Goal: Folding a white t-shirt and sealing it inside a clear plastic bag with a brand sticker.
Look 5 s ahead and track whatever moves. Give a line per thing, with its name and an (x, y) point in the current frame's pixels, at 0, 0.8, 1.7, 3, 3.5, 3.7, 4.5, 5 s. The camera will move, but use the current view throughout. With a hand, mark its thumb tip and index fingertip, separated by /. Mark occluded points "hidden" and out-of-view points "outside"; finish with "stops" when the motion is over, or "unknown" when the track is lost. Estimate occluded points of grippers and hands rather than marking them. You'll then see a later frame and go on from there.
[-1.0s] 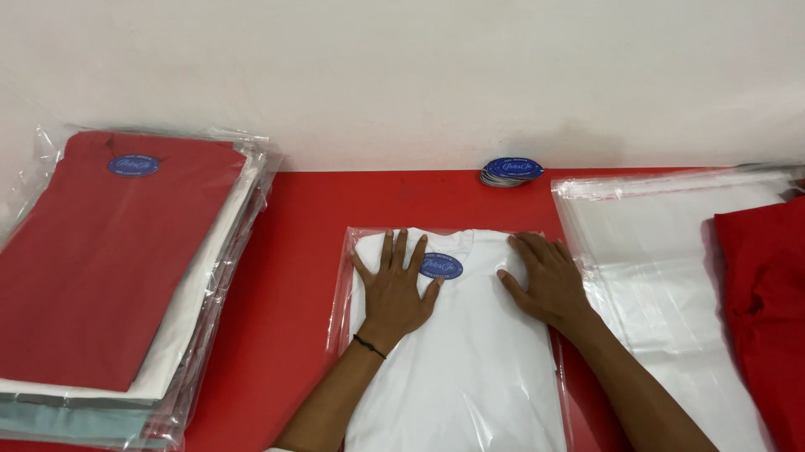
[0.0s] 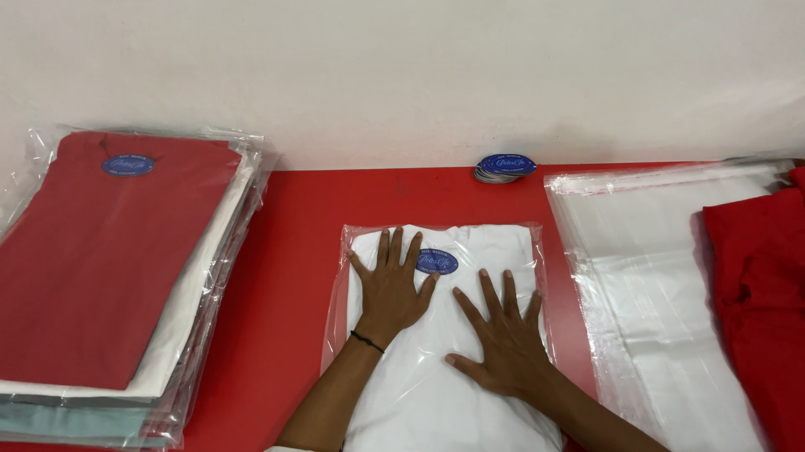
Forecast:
white t-shirt in clear plastic bag: (449, 352) (449, 352) (449, 352) (449, 348) (451, 352) (450, 352) (444, 354) (281, 307)
left hand: (435, 273)/(418, 233) (435, 276)/(420, 237) (432, 272)/(402, 236) (358, 242)/(359, 229) (357, 255)/(351, 252) (358, 266)/(353, 256) (342, 265)/(337, 257) (124, 226)/(110, 221)
right hand: (446, 357)/(457, 289) (461, 286)/(473, 241) (455, 275)/(466, 233) (534, 226)/(527, 220) (534, 254)/(532, 244) (531, 251)/(529, 242) (533, 257)/(535, 244) (423, 199)/(435, 194)

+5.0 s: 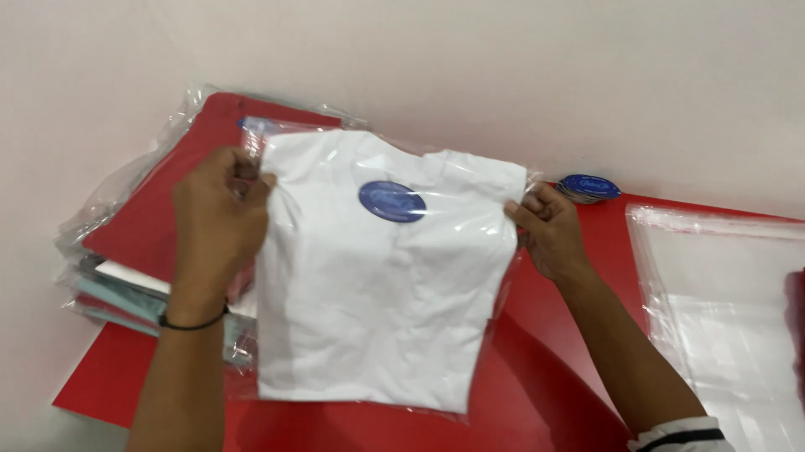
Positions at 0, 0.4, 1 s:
white t-shirt in clear plastic bag: (377, 276) (204, 220) (186, 227)
left hand: (269, 179)/(259, 173) (98, 95)/(99, 69) (162, 117)/(127, 86)
right hand: (511, 206)/(524, 203) (347, 166)/(350, 157) (313, 168)/(315, 156)

